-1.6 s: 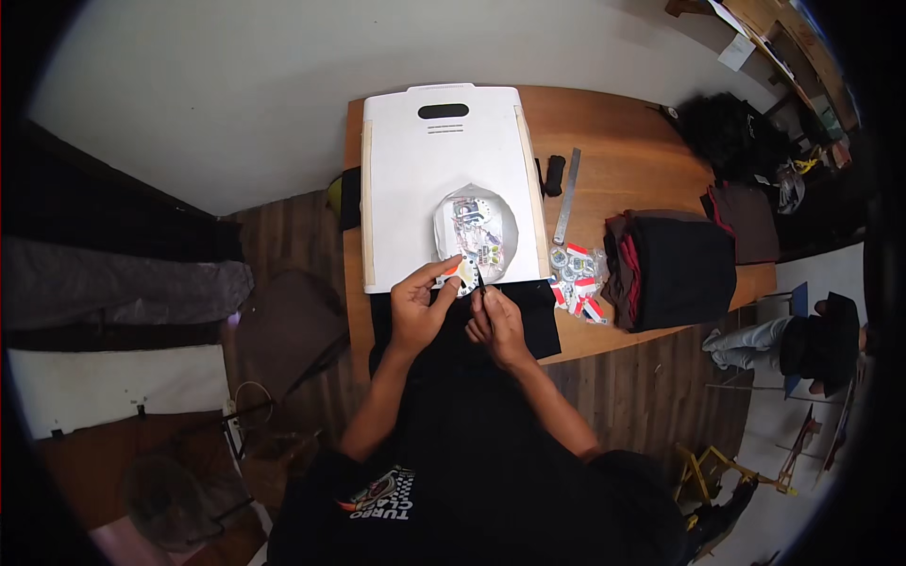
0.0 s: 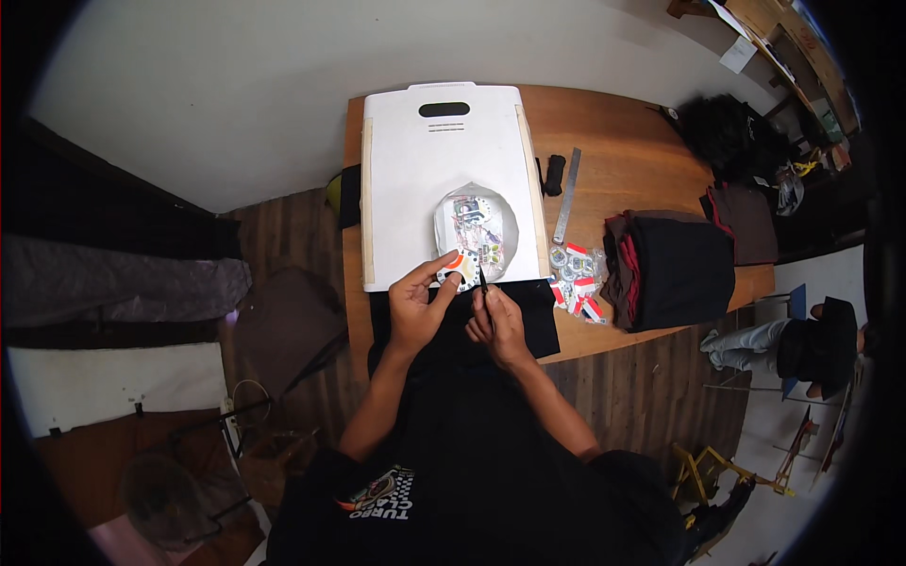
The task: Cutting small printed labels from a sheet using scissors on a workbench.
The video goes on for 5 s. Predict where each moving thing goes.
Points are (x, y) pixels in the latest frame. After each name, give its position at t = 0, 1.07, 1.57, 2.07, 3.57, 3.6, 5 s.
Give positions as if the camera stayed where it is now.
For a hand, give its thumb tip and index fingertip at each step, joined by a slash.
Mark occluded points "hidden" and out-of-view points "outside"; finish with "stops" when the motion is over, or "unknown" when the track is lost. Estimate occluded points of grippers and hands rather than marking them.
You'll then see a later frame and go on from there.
small black scissors: (483, 283) hidden hidden hidden (504, 239) (503, 240) (488, 283)
printed label with orange and checkered logo: (459, 272) (469, 274) (466, 272) (464, 271) (463, 246) (462, 246) (463, 274)

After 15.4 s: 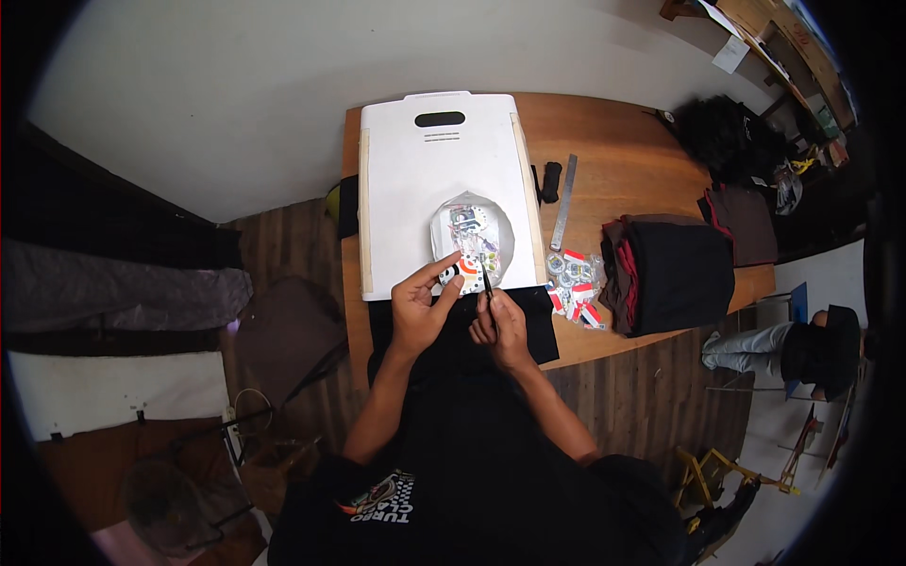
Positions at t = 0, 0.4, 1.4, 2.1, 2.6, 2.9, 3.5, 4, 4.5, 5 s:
small black scissors: (488, 282) (489, 281) (523, 264) (603, 287) (582, 275) (576, 303) (582, 341) (582, 350) (562, 318) (567, 291)
printed label with orange and checkered logo: (462, 275) (462, 274) (484, 259) (578, 272) (570, 264) (578, 269) stops
left hand: (454, 280)/(452, 252) (454, 280)/(451, 253) (449, 255)/(444, 243) (455, 308)/(457, 300) (439, 334)/(437, 323) (449, 333)/(436, 313) (509, 372)/(516, 357) (514, 341)/(518, 317) (482, 377)/(489, 356) (437, 383)/(432, 355)

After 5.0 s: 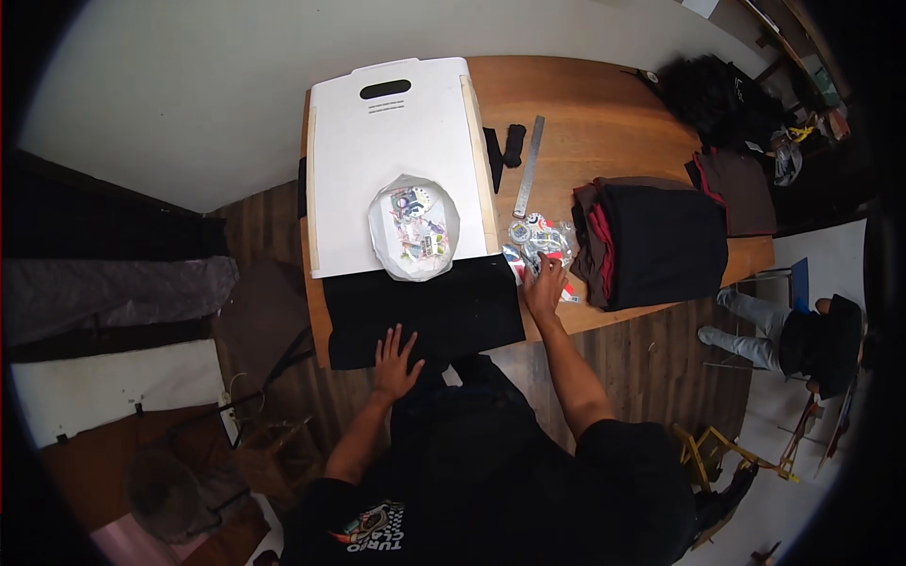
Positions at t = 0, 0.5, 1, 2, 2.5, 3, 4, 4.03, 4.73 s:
left hand: (415, 360)/(409, 332) (407, 376)/(404, 345) (405, 380)/(408, 350) (415, 379)/(420, 347) (413, 388)/(419, 359) (417, 388)/(420, 367) (411, 362)/(413, 333) (410, 365)/(412, 335) (398, 380)/(404, 348)
right hand: (522, 270)/(533, 256) (484, 310)/(477, 289) (446, 328)/(449, 318) (444, 289)/(445, 275) (424, 330)/(417, 314) (437, 318)/(436, 302) (442, 347)/(440, 321) (444, 353)/(441, 327) (512, 344)/(538, 337)

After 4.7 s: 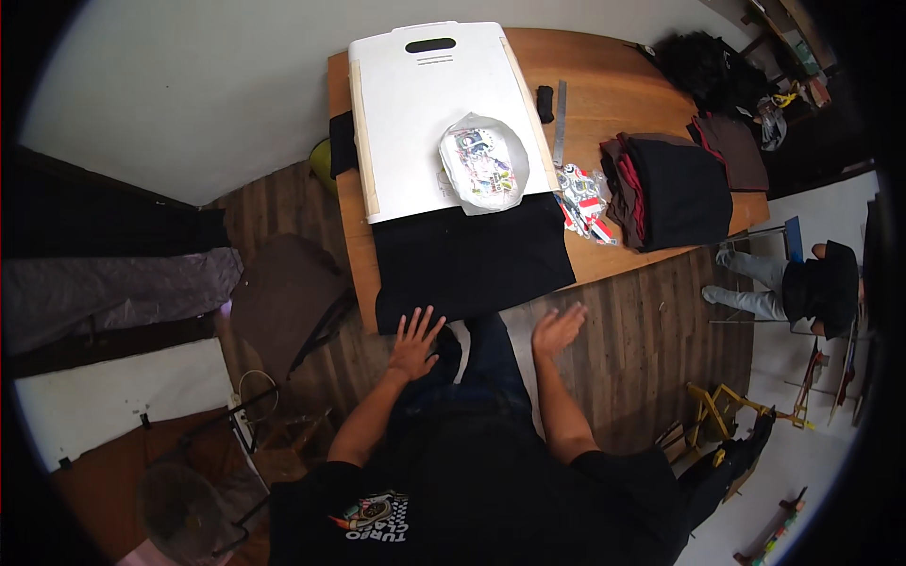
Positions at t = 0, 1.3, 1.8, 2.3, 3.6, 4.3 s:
left hand: (430, 352)/(436, 316) (429, 356)/(435, 321) (427, 358)/(432, 332) (435, 275)/(431, 246) (450, 345)/(450, 325) (460, 277)/(462, 251)
right hand: (543, 302)/(567, 293) (425, 286)/(413, 266) (453, 288)/(453, 271) (504, 325)/(507, 302) (463, 267)/(468, 255) (468, 322)/(470, 316)

